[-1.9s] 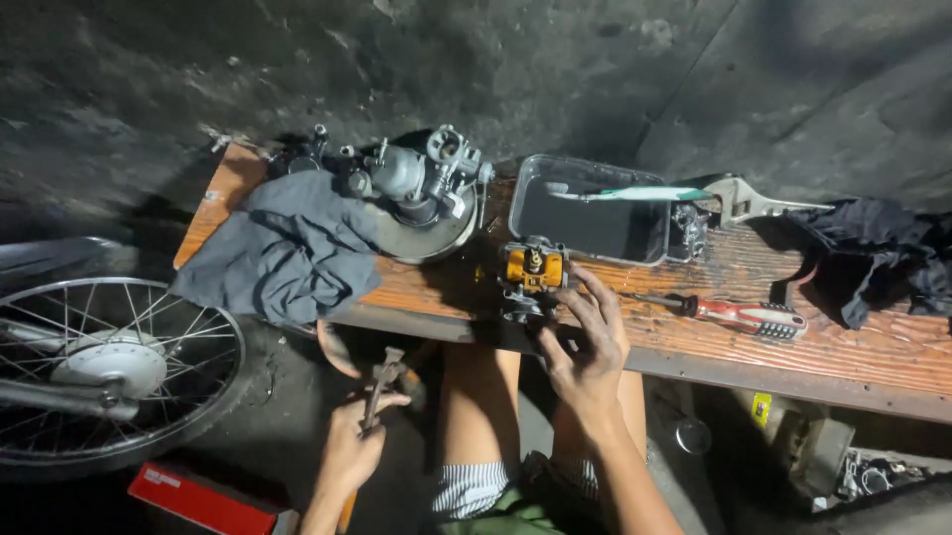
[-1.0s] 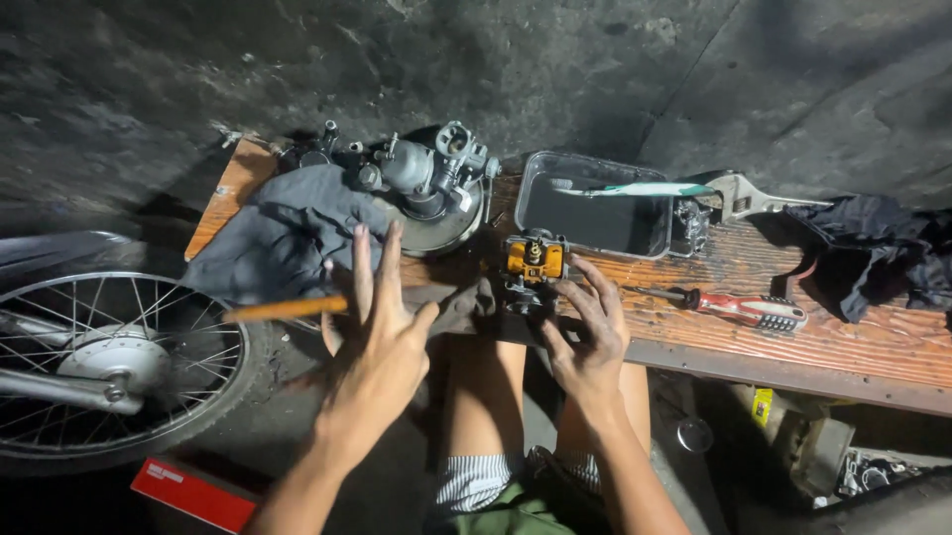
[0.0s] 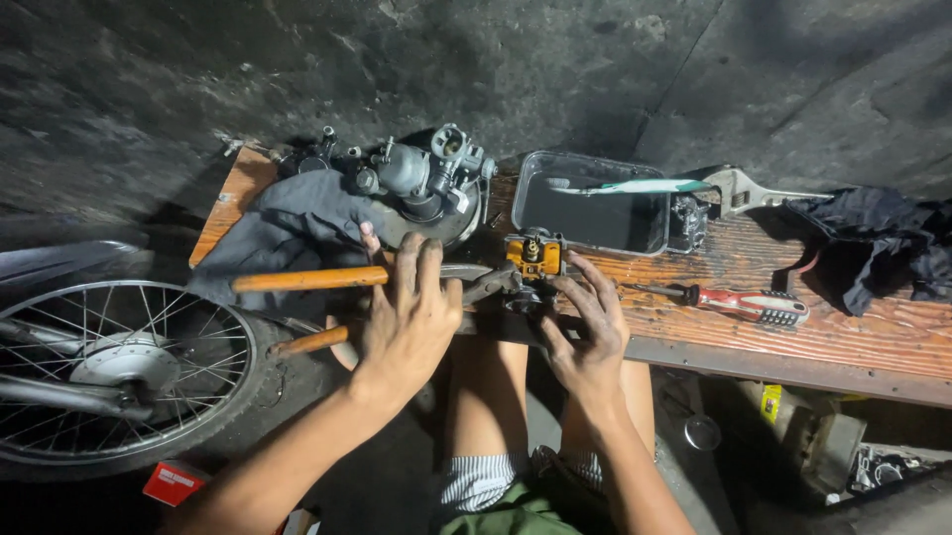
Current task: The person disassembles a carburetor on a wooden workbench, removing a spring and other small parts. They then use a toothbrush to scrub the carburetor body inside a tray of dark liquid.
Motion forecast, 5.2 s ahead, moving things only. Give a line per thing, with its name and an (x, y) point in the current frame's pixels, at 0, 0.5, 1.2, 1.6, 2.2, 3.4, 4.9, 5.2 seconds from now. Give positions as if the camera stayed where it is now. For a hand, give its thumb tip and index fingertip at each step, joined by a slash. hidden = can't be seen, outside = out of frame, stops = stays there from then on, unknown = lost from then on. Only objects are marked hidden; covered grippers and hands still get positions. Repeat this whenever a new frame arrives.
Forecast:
orange-handled pincers: (384, 297) (390, 283) (390, 280) (385, 283) (387, 275) (387, 274) (924, 290) (909, 266)
open carburetor body: (531, 272) (530, 270) (530, 269) (530, 270) (530, 270) (532, 271) (570, 273) (570, 273)
orange carburetor float: (534, 257) (533, 255) (533, 256) (534, 256) (534, 257) (536, 259) (578, 261) (578, 261)
left hand: (447, 280)/(442, 283) (434, 283)/(431, 290) (428, 276)/(436, 270) (429, 275)/(428, 286) (432, 272)/(425, 285) (430, 280)/(424, 280) (722, 449)/(726, 402) (620, 357)/(615, 332)
right hand: (541, 308)/(550, 279) (540, 310)/(550, 279) (540, 311)/(547, 279) (540, 312)/(547, 279) (541, 313)/(548, 279) (543, 316)/(551, 283) (926, 349)/outside outside

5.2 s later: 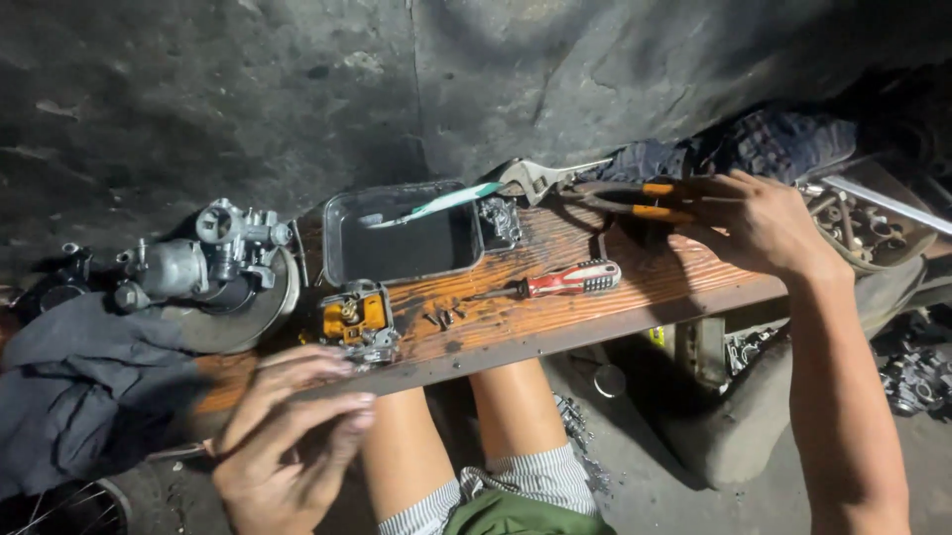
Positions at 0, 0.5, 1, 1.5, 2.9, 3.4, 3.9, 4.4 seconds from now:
orange-handled pincers: (647, 201) (617, 190) (599, 194) stops
open carburetor body: (359, 327) (359, 327) (359, 327) (359, 327) (343, 333) (345, 330) (338, 332) (320, 339)
orange carburetor float: (354, 317) (354, 317) (354, 317) (354, 317) (337, 322) (337, 318) (328, 322) (307, 334)
worn dark red toothbrush: (607, 227) hidden hidden hidden (630, 183) (637, 158) (492, 302) (437, 332)
left hand: (377, 419)/(365, 397) (330, 368)/(283, 337) (360, 380)/(287, 325) (379, 383)/(298, 321) (372, 380)/(296, 320) (359, 385)/(294, 320) (356, 386)/(297, 339) (346, 383)/(282, 344)
right hand: (691, 223)/(676, 202) (653, 207)/(626, 194) (604, 252)/(580, 239) (599, 247)/(597, 228) (615, 195)/(612, 191) (652, 108)/(622, 104) (433, 339)/(432, 312) (407, 361)/(394, 356)

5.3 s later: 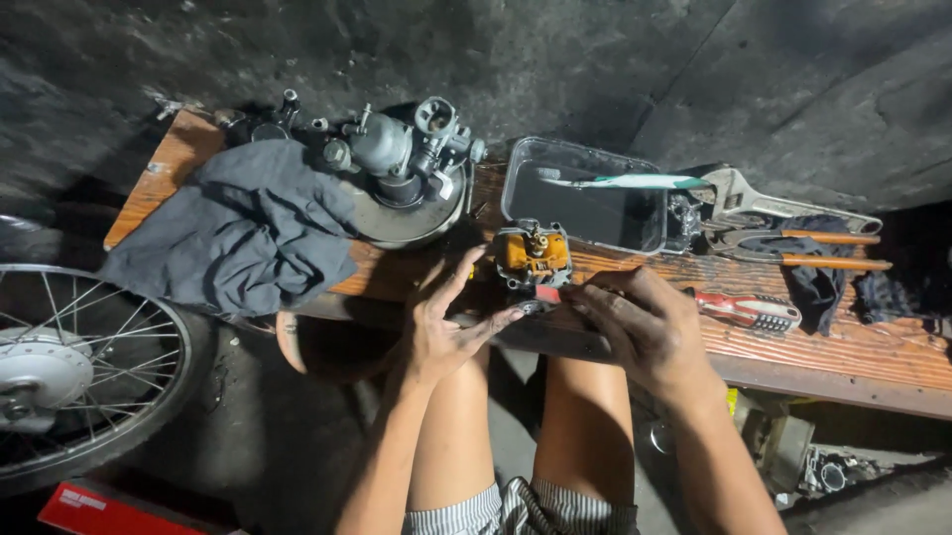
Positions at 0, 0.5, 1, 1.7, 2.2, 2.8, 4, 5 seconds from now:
worn dark red toothbrush: (588, 300) (577, 288) (631, 299) (597, 283) (623, 312) (647, 319) (781, 229) (801, 243)
left hand: (519, 315)/(486, 251) (500, 320)/(482, 261) (513, 314)/(484, 246) (512, 309)/(486, 243) (520, 312)/(490, 249) (519, 315)/(488, 251) (517, 319)/(486, 247) (513, 313)/(510, 270)
right hand: (589, 303)/(581, 295) (586, 314)/(582, 278) (634, 311)/(643, 296) (563, 294)/(571, 302) (624, 306)/(609, 302) (650, 314)/(628, 312) (770, 252)/(765, 227) (724, 311)/(716, 271)

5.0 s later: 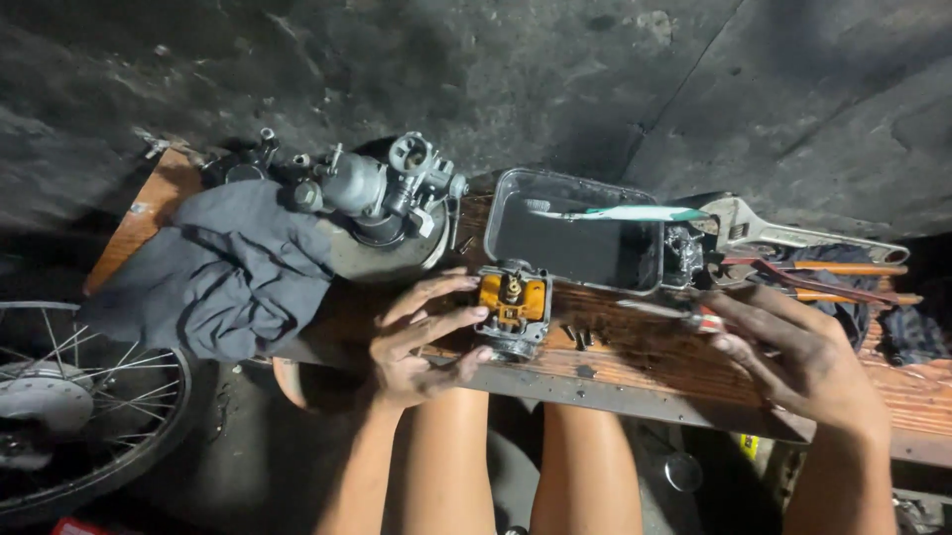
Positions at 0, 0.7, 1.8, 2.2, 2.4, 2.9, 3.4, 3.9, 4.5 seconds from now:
red and white screwdriver: (714, 322) (638, 313) (627, 314) (630, 311) (624, 320) (615, 337) (612, 339) (610, 339) (619, 341)
left hand: (489, 354)/(482, 312) (485, 347)/(485, 305) (487, 348)/(481, 293) (488, 347)/(483, 294) (488, 346)/(483, 293) (493, 349)/(488, 290) (480, 329)/(483, 303) (478, 325)/(477, 307) (481, 311)/(476, 306)
right hand: (719, 346)/(708, 302) (643, 337)/(635, 311) (645, 339)/(633, 317) (655, 334)/(646, 307) (663, 320)/(642, 325) (672, 348)/(647, 320) (667, 348)/(648, 324) (660, 347)/(642, 317) (671, 349)/(651, 328)

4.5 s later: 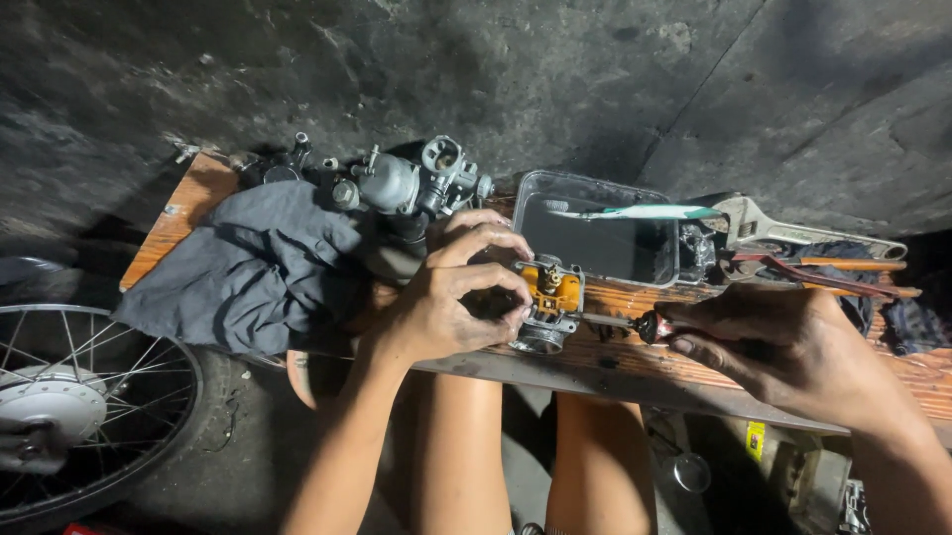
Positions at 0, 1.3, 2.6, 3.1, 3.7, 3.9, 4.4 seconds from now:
red and white screwdriver: (671, 328) (667, 327) (678, 338) (682, 352) (667, 349) (668, 349) (753, 348)
small metal float pin: hidden hidden hidden hidden (508, 308) (496, 304) (604, 387)
left hand: (520, 308)/(517, 302) (514, 305)/(518, 287) (499, 310)/(501, 303) (504, 307)/(503, 304) (503, 309)/(501, 304) (483, 311)/(481, 305) (586, 400)/(589, 390)
right hand: (700, 347)/(680, 327) (690, 345)/(674, 321) (696, 356)/(685, 332) (703, 376)/(692, 349) (681, 369)/(680, 349) (682, 372)/(680, 347) (756, 363)/(765, 333)

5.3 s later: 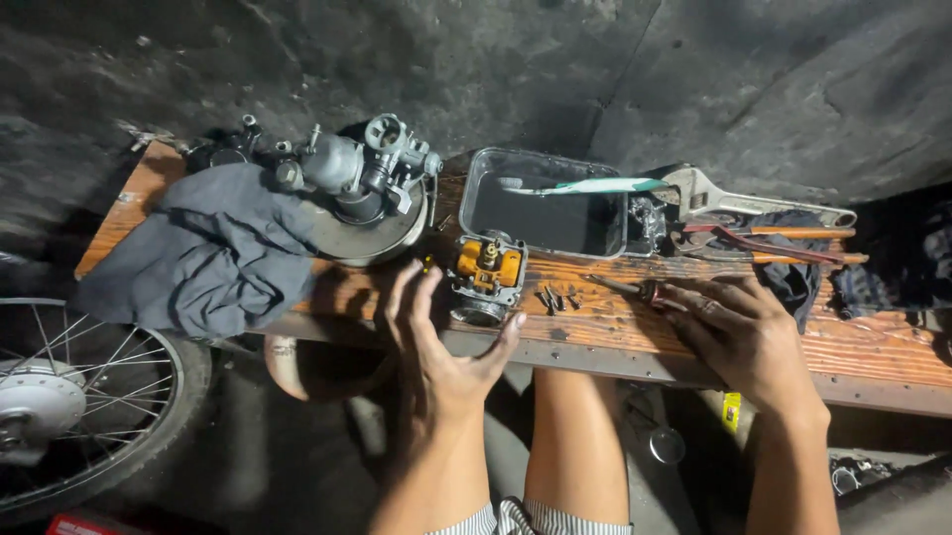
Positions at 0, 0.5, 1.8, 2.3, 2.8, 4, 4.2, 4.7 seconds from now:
orange carburetor float: (488, 265) (489, 268) (619, 307) (693, 237) (674, 236) stops
left hand: (518, 315)/(434, 270) (524, 275)/(438, 228) (637, 322)/(608, 268) (703, 243)/(704, 180) (585, 349)/(589, 341) (524, 296)/(421, 225) (516, 302)/(443, 237) (488, 301)/(454, 265)
right hand: (677, 324)/(669, 293) (675, 305)/(682, 284) (674, 303)/(679, 275) (675, 301)/(682, 285) (681, 310)/(690, 282) (692, 304)/(706, 274) (695, 306)/(706, 272) (598, 361)/(608, 306)

